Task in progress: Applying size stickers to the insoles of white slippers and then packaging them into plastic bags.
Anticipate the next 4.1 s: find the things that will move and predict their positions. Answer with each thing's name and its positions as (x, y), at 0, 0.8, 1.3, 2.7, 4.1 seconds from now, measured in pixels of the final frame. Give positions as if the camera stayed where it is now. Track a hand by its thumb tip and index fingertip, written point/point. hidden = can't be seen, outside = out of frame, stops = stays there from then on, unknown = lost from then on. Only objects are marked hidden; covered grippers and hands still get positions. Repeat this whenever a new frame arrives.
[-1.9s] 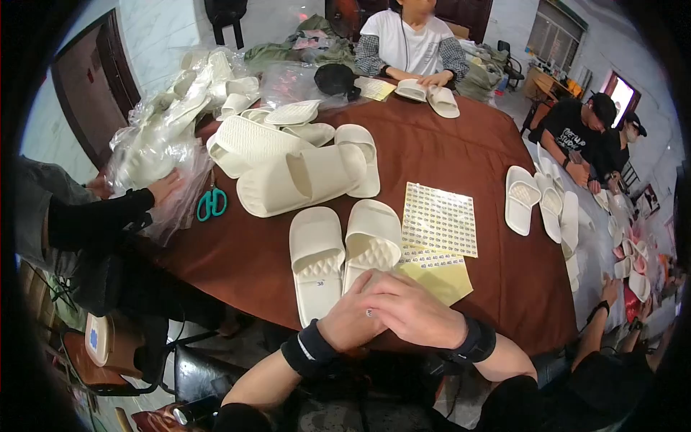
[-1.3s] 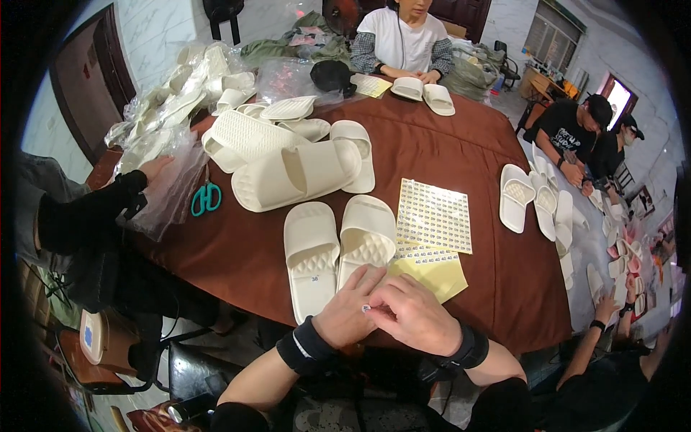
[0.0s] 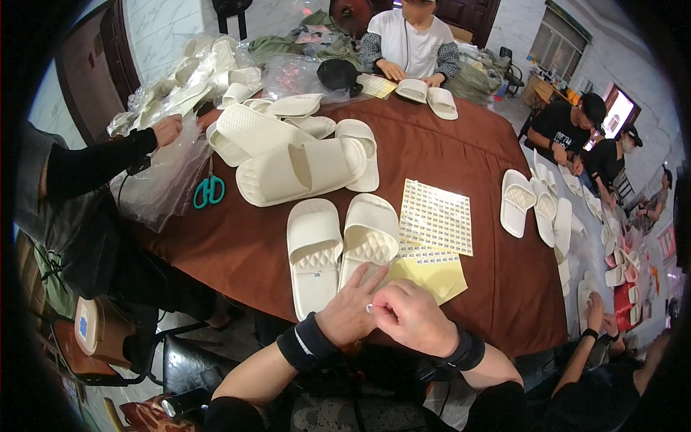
small size sticker: (369, 308) (370, 306) hidden (376, 288) hidden
left hand: (383, 312)/(393, 294) (385, 312)/(395, 292) (384, 313)/(397, 293) (342, 291)/(347, 271) (344, 305)/(360, 283)
right hand: (378, 308)/(383, 304) (377, 308)/(383, 303) (383, 312)/(390, 305) (381, 283)/(382, 280) (366, 274)/(367, 268)

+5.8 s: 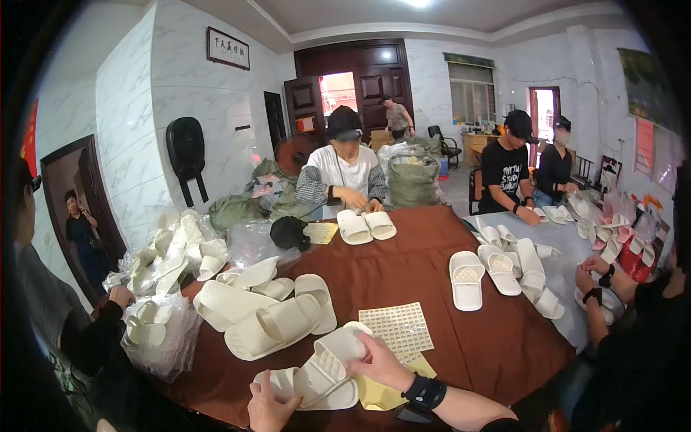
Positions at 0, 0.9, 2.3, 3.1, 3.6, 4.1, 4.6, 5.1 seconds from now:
white slipper (left foot, first pair): (297, 389) (278, 384) (533, 273) stops
white slipper (right foot, first pair): (329, 363) (327, 374) (531, 261) stops
white slipper (left foot, second pair): (257, 335) (257, 335) (257, 335) (257, 335) (257, 335) (267, 338) (287, 362) (279, 374)
white slipper (right foot, second pair): (289, 319) (289, 319) (289, 319) (289, 319) (294, 318) (299, 320) (317, 347) (321, 372)
left hand: (299, 396)/(267, 371) (293, 396)/(270, 374) (301, 377)/(293, 354) (260, 350)/(244, 330) (288, 328)/(271, 307) (293, 331)/(278, 306) (312, 352)/(295, 329) (315, 374)/(301, 353)
right hand: (347, 364)/(356, 338) (344, 382)/(340, 377) (416, 304)/(415, 292) (409, 309)/(407, 306) (403, 317)/(401, 314) (400, 318)/(398, 316) (399, 319)/(397, 316) (360, 370)/(351, 350)

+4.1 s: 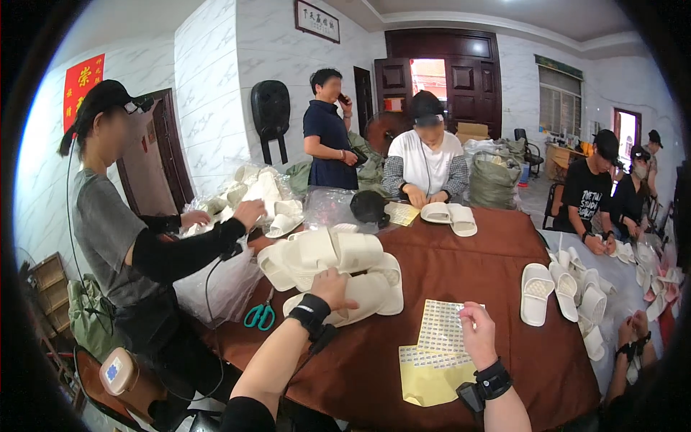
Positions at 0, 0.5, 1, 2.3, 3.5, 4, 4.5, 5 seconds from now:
white slipper (left foot, second pair): (326, 306) (339, 334) (328, 345) (312, 332) (340, 360) stops
white slipper (right foot, second pair): (364, 295) (374, 326) (373, 352) (372, 342) (412, 379) (403, 378) (392, 378) (389, 368)
left hand: (355, 305)/(346, 277) (368, 330)/(357, 303) (366, 353)/(359, 329) (312, 351)/(288, 316) (350, 385)/(371, 354) outside/(393, 407) outside/(377, 411) (378, 427)/(376, 398)
right hand: (465, 317)/(463, 313) (464, 318)/(462, 313) (411, 359)/(409, 337) (414, 348)/(410, 338) (436, 323)/(433, 322) (425, 331)/(420, 326) (413, 346)/(410, 336) (417, 350)/(414, 343)

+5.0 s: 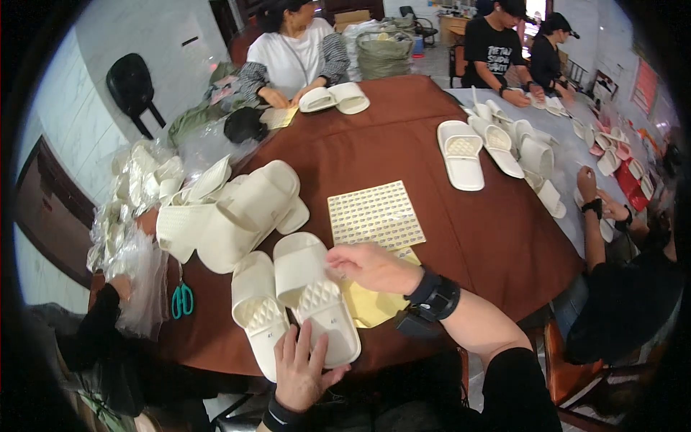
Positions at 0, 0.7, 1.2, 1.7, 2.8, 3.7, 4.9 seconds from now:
left hand: (345, 367)/(322, 338) (342, 358)/(319, 332) (344, 358)/(320, 336) (347, 356)/(332, 341) (273, 337)/(270, 334) (271, 346)/(266, 343) (275, 348)/(268, 340)
right hand: (338, 266)/(332, 258) (373, 265)/(368, 263) (379, 265)/(373, 262) (338, 308)/(332, 305) (334, 307)/(327, 306) stops

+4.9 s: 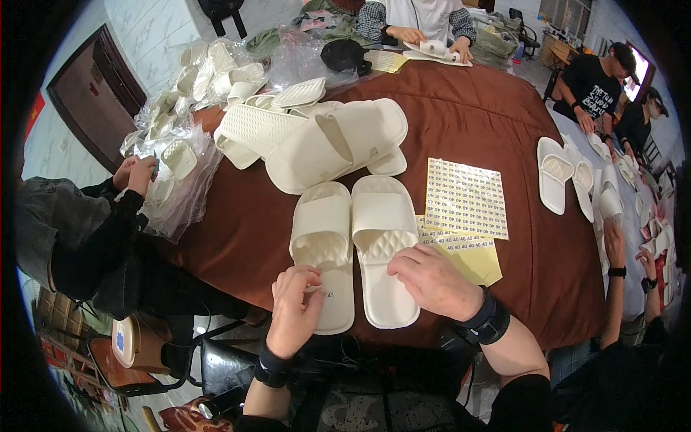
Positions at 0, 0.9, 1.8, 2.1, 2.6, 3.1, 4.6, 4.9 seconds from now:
white slipper (left foot, second pair): (322, 255) (322, 255) (328, 261) (324, 262) (305, 252) (302, 257) (305, 254) (310, 257)
white slipper (right foot, second pair): (385, 251) (385, 251) (391, 241) (397, 231) (375, 255) (383, 264) (386, 230) (390, 229)
left hand: (319, 294)/(317, 284) (310, 285)/(309, 278) (291, 266)/(287, 267) (299, 274)/(300, 246) (316, 289)/(309, 258) (306, 297)/(300, 265) (314, 287)/(291, 265) (315, 289)/(293, 267)
right hand: (408, 276)/(396, 272) (409, 277)/(396, 273) (405, 243)/(406, 224) (419, 240)/(418, 220) (406, 249)/(417, 202) (428, 228)/(411, 204) (451, 213)/(429, 221) (428, 223)/(421, 231)

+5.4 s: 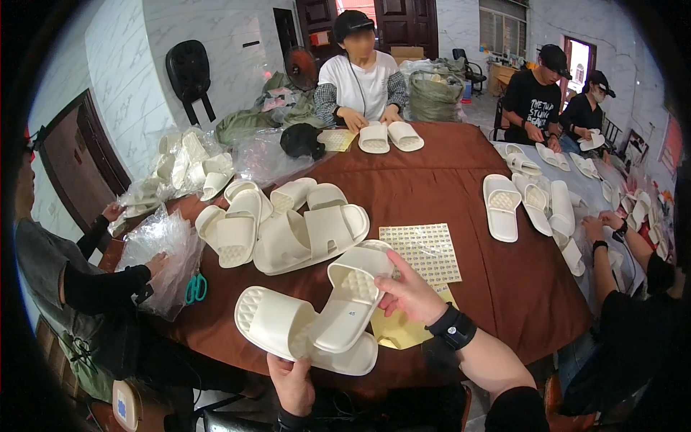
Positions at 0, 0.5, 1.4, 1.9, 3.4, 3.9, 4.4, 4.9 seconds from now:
white slipper (left foot, second pair): (300, 332) (284, 329) (273, 321) (273, 335) (521, 247) stops
white slipper (right foot, second pair): (353, 296) (336, 325) (326, 315) (329, 320) (541, 236) stops
left hand: (306, 356)/(286, 337) (293, 352)/(274, 338) (307, 344)/(275, 327) (210, 336)/(201, 304) unknown
right hand: (380, 276)/(388, 257) (374, 303)/(382, 299) (361, 319)/(367, 332) (366, 319)/(366, 332) (466, 221)/(457, 216) (444, 234)/(434, 234) (428, 244)/(418, 244) (418, 251)/(409, 251)

